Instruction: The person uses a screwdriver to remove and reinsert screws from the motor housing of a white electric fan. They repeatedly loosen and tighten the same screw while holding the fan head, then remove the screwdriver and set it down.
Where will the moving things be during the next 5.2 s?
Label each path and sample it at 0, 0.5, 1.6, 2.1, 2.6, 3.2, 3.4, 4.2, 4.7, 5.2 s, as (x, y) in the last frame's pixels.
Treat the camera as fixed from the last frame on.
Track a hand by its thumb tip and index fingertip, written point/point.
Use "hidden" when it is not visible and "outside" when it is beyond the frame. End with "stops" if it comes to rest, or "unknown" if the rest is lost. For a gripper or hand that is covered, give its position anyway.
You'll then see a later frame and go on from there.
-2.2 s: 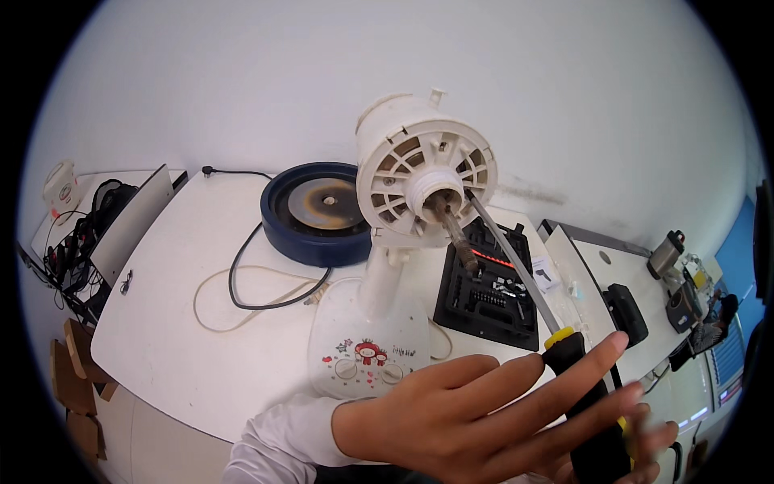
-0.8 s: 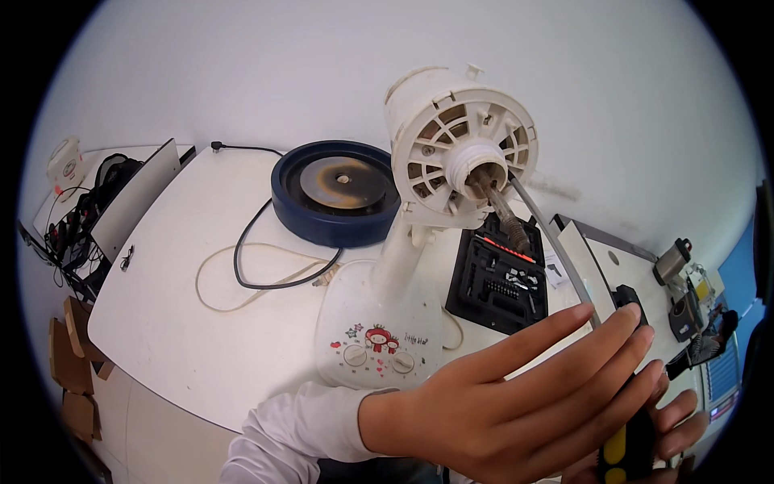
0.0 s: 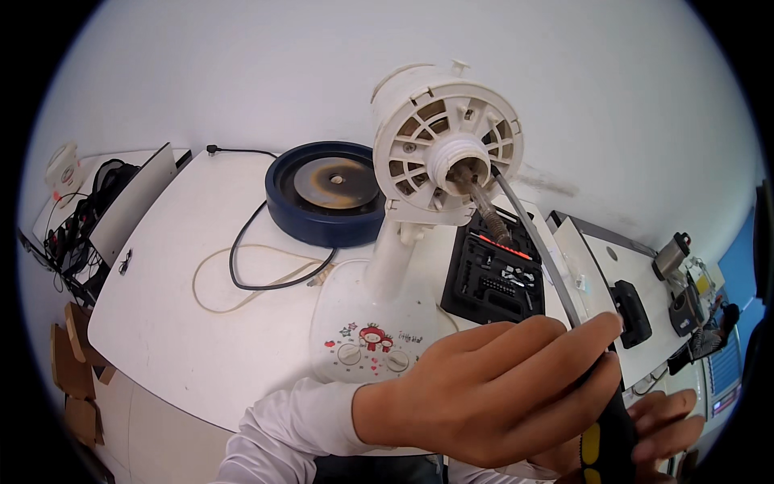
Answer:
black and yellow screwdriver: (579, 327) (575, 348) (609, 337) (628, 333) (617, 340) (630, 346) (622, 323) (626, 333) (624, 323) (614, 333)
left hand: (575, 375)/(605, 349) (562, 370)/(582, 347) (568, 351)/(593, 335) (521, 263)/(531, 271) (476, 236)/(510, 203) (461, 229)/(500, 195) (462, 232)/(499, 194) stops
right hand: (546, 473)/outside (576, 477)/(651, 451) outside/(682, 456) unknown

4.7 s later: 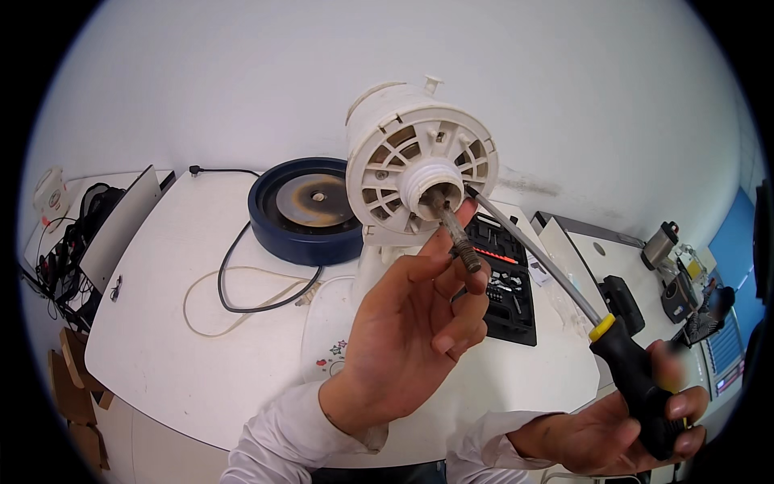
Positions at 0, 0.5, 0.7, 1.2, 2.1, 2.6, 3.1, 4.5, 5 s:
right hand: (629, 428)/(675, 419) outside (613, 461)/(673, 469) unknown

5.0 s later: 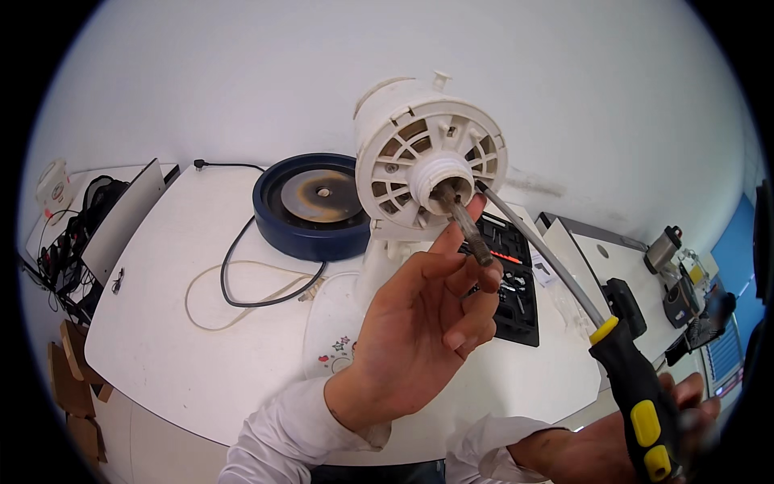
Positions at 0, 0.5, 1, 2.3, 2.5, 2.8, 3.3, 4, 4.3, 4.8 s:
black and yellow screwdriver: (605, 333) (610, 334) (606, 334) (601, 341) (607, 335) (616, 331) (585, 351) (595, 351) stops

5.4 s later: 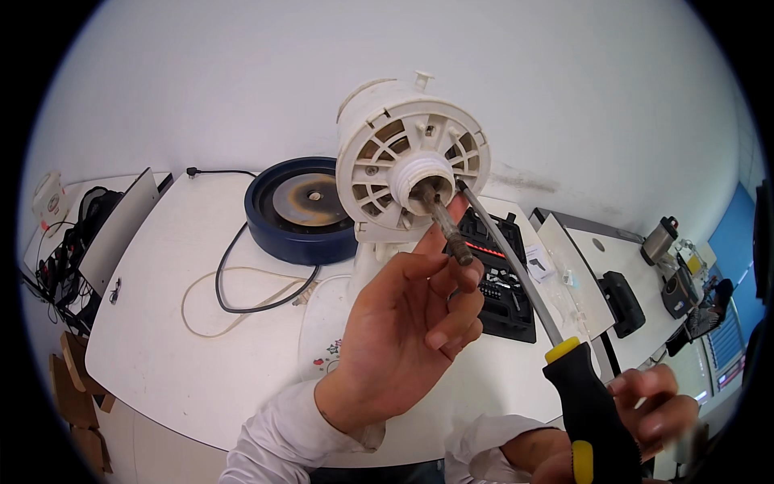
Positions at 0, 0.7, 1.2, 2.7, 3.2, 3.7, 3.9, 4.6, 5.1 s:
black and yellow screwdriver: (564, 352) (594, 321) (604, 320) (597, 313) (600, 320) (643, 341) (663, 314) (550, 284) (528, 279)
small metal screw: hidden (448, 182) (448, 182) (449, 181) (453, 183) (499, 237) (547, 211) (493, 323) (479, 320)
left hand: (426, 256)/(464, 209) (421, 261)/(450, 204) (439, 271)/(451, 205) (461, 282)/(448, 201) (461, 282)/(452, 202) (459, 276)/(474, 225) (453, 273)/(484, 237) (462, 361)/(459, 359) (450, 376)/(462, 356)

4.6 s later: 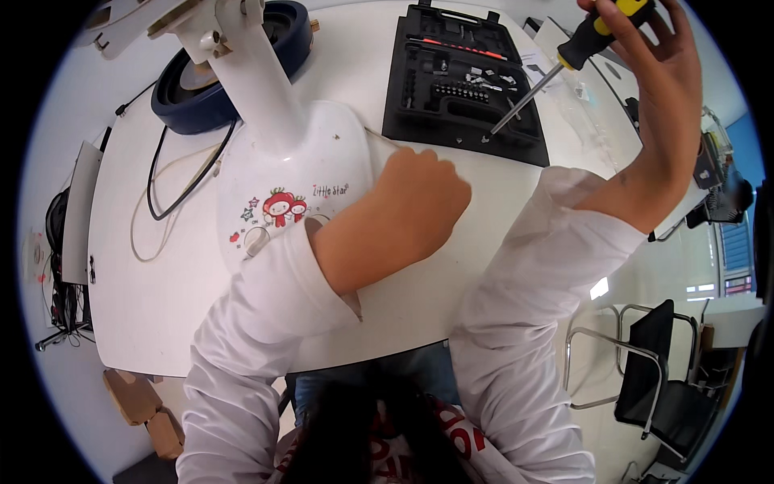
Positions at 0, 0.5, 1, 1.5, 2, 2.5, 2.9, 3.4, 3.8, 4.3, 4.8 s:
black and yellow screwdriver: (566, 60) (528, 66) (522, 67) (515, 68) (514, 80) (509, 82) (512, 83) (520, 80) (518, 77) (542, 58) (572, 40)
small metal screw: (485, 139) (470, 138) (467, 141) (465, 141) (465, 143) (465, 142) hidden hidden hidden hidden hidden
left hand: (443, 197)/(438, 195) (435, 220)/(447, 190) (434, 221)/(446, 191) (430, 222)/(443, 192) (431, 222)/(443, 192) (437, 214)/(444, 182) (437, 177)/(451, 148) (432, 171)/(454, 147) (426, 170)/(454, 144) (432, 168)/(453, 144) (438, 166)/(457, 135)
right hand: outside (553, 14)/outside (546, 15)/outside (538, 15)/outside (541, 35)/outside (538, 47)/outside (538, 43)/(554, 1) (546, 40)/(557, 2) (535, 30)/outside (572, 13)/outside (632, 15)/(661, 4)

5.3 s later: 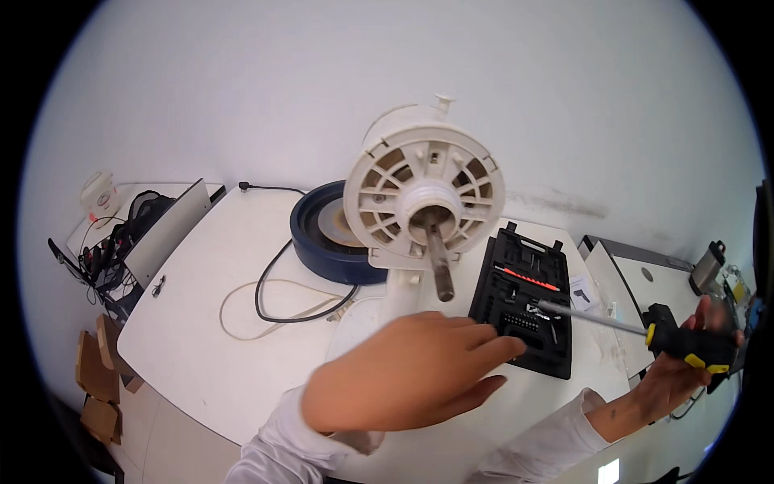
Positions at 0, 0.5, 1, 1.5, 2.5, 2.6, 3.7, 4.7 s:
black and yellow screwdriver: (652, 334) (639, 393) (633, 345) (651, 341) (572, 395) (552, 410) (532, 413) (516, 409)
left hand: (482, 379)/(511, 345) (392, 286)/(348, 131) (410, 265)/(377, 126) (423, 265)/(385, 127) (418, 267)/(389, 135) (422, 267)/(393, 134) (494, 440)/(569, 406) outside
right hand: (699, 377)/(728, 335) (684, 448)/(725, 374) (680, 451)/(725, 388) (699, 428)/(731, 375) outside unknown

